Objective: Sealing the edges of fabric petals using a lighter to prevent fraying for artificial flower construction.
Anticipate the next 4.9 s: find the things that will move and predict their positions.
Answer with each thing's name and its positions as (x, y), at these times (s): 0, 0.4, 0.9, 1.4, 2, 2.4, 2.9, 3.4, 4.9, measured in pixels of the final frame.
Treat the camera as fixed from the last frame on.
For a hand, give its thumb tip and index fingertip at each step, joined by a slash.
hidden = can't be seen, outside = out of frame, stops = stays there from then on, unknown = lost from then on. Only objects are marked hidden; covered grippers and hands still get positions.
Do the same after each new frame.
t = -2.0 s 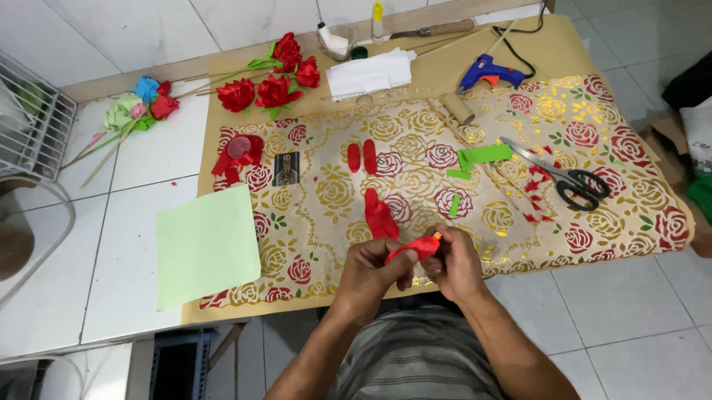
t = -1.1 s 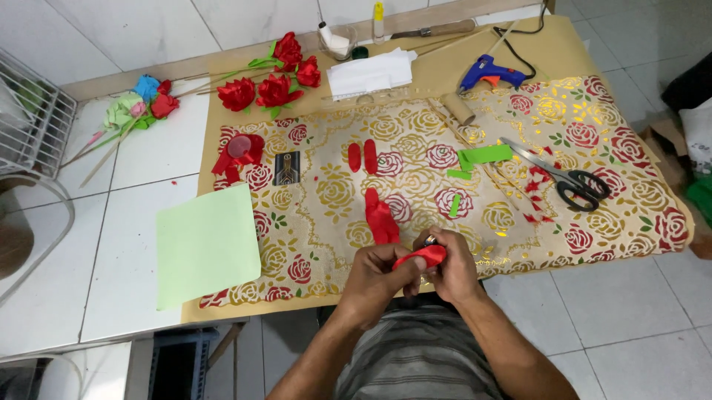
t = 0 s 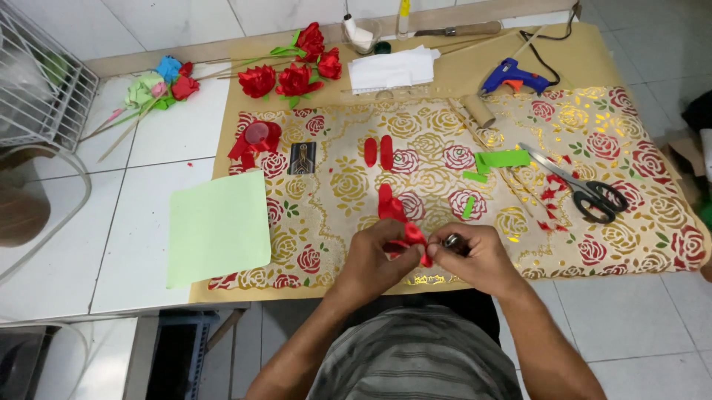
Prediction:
translucent lighter with black top: (454, 243) (471, 248) (453, 240) (452, 240) (453, 247) (448, 254) (451, 246) (447, 258) hidden
red fabric petal: (416, 242) (432, 230) (449, 270) (444, 272) (440, 266) (435, 263) (441, 271) (432, 262) (417, 249)
left hand: (420, 249)/(413, 244) (431, 228)/(430, 232) (449, 263)/(442, 268) (438, 267)/(427, 278) (434, 262)/(432, 272) (437, 257)/(434, 263) (435, 266)/(431, 276) (426, 259)/(425, 267) (422, 247)/(419, 247)
right hand: (433, 250)/(431, 247) (436, 241)/(437, 241) (459, 219)/(436, 242) (461, 225)/(440, 253) (455, 231)/(438, 253) (456, 234)/(436, 254) (456, 235)/(437, 254) (450, 240)/(448, 263) (478, 196)/(491, 202)

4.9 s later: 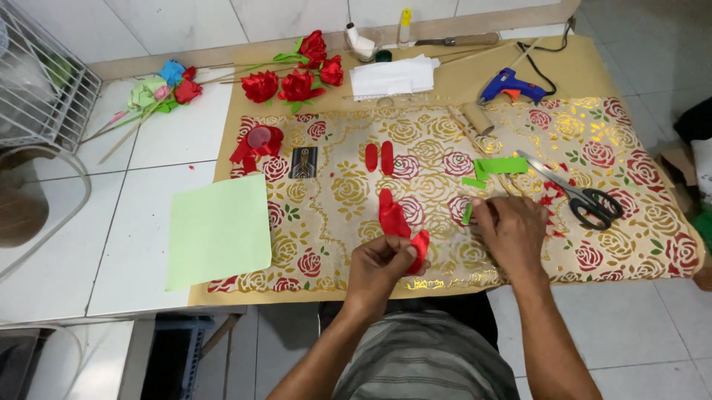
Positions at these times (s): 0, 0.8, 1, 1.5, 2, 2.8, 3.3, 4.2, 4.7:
red fabric petal: (418, 251) (433, 243) (435, 242) (436, 238) (397, 216) (398, 157) stops
red fabric petal: hidden hidden hidden hidden hidden hidden (395, 223) (440, 232) (436, 231)
left hand: (423, 249)/(420, 250) (421, 256)/(412, 231) (423, 252)/(425, 246) (422, 249)/(422, 251) (393, 228)/(373, 217) (339, 222)/(313, 206) (365, 227)/(366, 215) (438, 239)/(433, 238) (430, 237)/(432, 232)
right hand: (477, 200)/(490, 207) (433, 241)/(459, 213) (431, 242)/(464, 218) (431, 239)/(459, 221) (405, 219)/(421, 191) (404, 150)/(406, 127) (401, 212)/(401, 206) (486, 214)/(491, 201) (488, 218)/(482, 216)

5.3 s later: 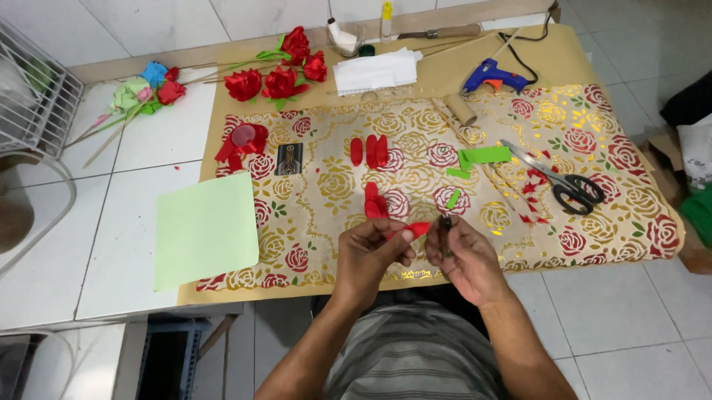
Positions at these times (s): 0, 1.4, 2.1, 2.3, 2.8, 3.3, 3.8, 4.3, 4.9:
translucent lighter with black top: (445, 233) (448, 254) (444, 257) (433, 263) (446, 256) (443, 257) (459, 231) (445, 244) (455, 236)
red fabric petal: (416, 230) (423, 252) (421, 250) (420, 246) (425, 255) (422, 251) (415, 247) (411, 243) (420, 244)
left hand: (411, 234)/(406, 223) (417, 253)/(404, 216) (414, 251)/(401, 215) (412, 247)/(397, 212) (418, 256)/(402, 219) (416, 252)/(400, 216) (413, 251)/(396, 214) (410, 243)/(388, 207) (416, 243)/(395, 206)
right hand: (452, 228)/(436, 224) (450, 232)/(433, 248) (446, 234)/(429, 254) (435, 245)/(423, 263) (446, 234)/(431, 251) (445, 240)/(430, 258) (450, 235)/(440, 228) (419, 253)/(425, 250) (422, 237)/(426, 244)

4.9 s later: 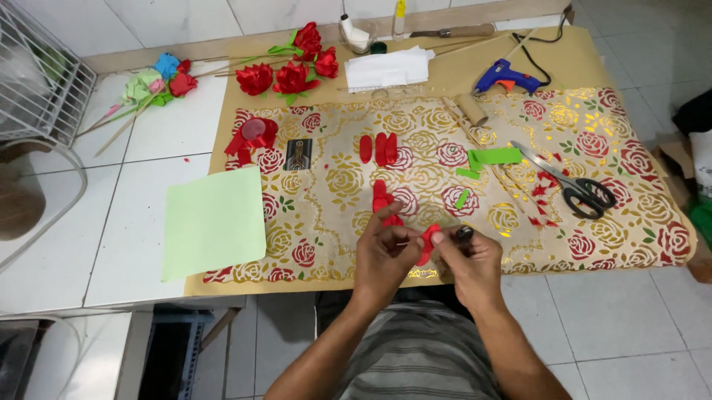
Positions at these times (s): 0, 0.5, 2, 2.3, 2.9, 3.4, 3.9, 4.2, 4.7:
translucent lighter with black top: (463, 237) (464, 243) (450, 257) (448, 261) (449, 261) (445, 258) (440, 262) (448, 259) (467, 235)
red fabric petal: (427, 243) (426, 233) (429, 259) (426, 257) (428, 259) (432, 263) (424, 253) (425, 256) (426, 249)
left hand: (423, 243)/(402, 205) (423, 237)/(400, 206) (425, 259)/(409, 219) (421, 257)/(406, 218) (422, 259)/(408, 220) (428, 265)/(412, 222) (420, 255)/(402, 217) (421, 257)/(404, 219) (423, 251)/(407, 221)
right hand: (429, 237)/(433, 243) (482, 229)/(443, 242) (453, 239)/(434, 252) (451, 244)/(435, 257) (452, 243)/(433, 256) (448, 238)/(430, 255) (444, 247)/(427, 265) (451, 242)/(434, 257) (484, 196)/(483, 211)

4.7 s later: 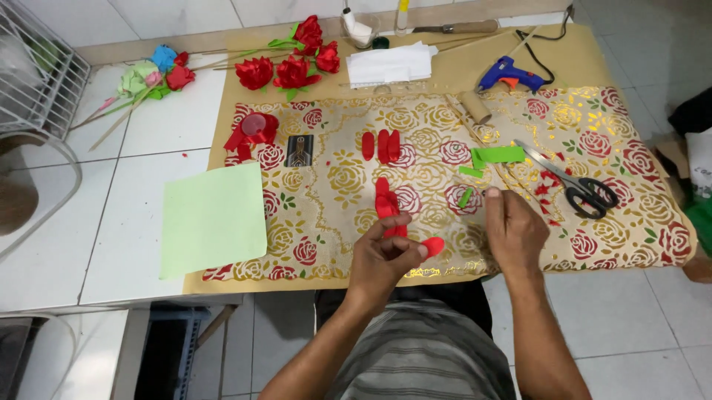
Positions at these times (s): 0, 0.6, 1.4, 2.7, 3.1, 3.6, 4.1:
translucent lighter with black top: (471, 234) (496, 204) stops
red fabric petal: (431, 247) (429, 236) (422, 233) (431, 243) (428, 235) (424, 232) (403, 190)
left hand: (428, 249)/(411, 218) (422, 246)/(404, 212) (419, 246)/(399, 215) (428, 252)/(429, 252) (419, 248)/(421, 247) (414, 246)/(414, 244) (391, 221)/(370, 196)
right hand: (490, 194)/(487, 210) (430, 239)/(442, 213) (443, 233)/(450, 209) (434, 238)/(450, 215) (425, 236)/(446, 217) (419, 232)/(439, 218) (404, 190)/(412, 168)

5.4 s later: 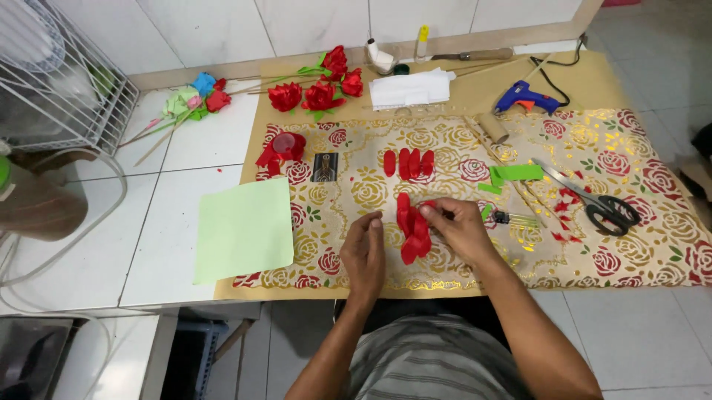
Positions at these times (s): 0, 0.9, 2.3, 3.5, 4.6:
translucent lighter with black top: (515, 220) (515, 220) (474, 255) (475, 277) (473, 280)
red fabric petal: (423, 220) (454, 232) (450, 263) (461, 285) (458, 283)
left hand: (375, 222)/(378, 213) (448, 237)/(448, 239) (443, 265)/(434, 277) (456, 288)/(445, 297) (453, 287)/(442, 297)
right hand: (422, 209)/(421, 212) (487, 220)/(484, 214) (491, 244)/(464, 244) (481, 258)/(459, 279) (476, 262)/(459, 280)

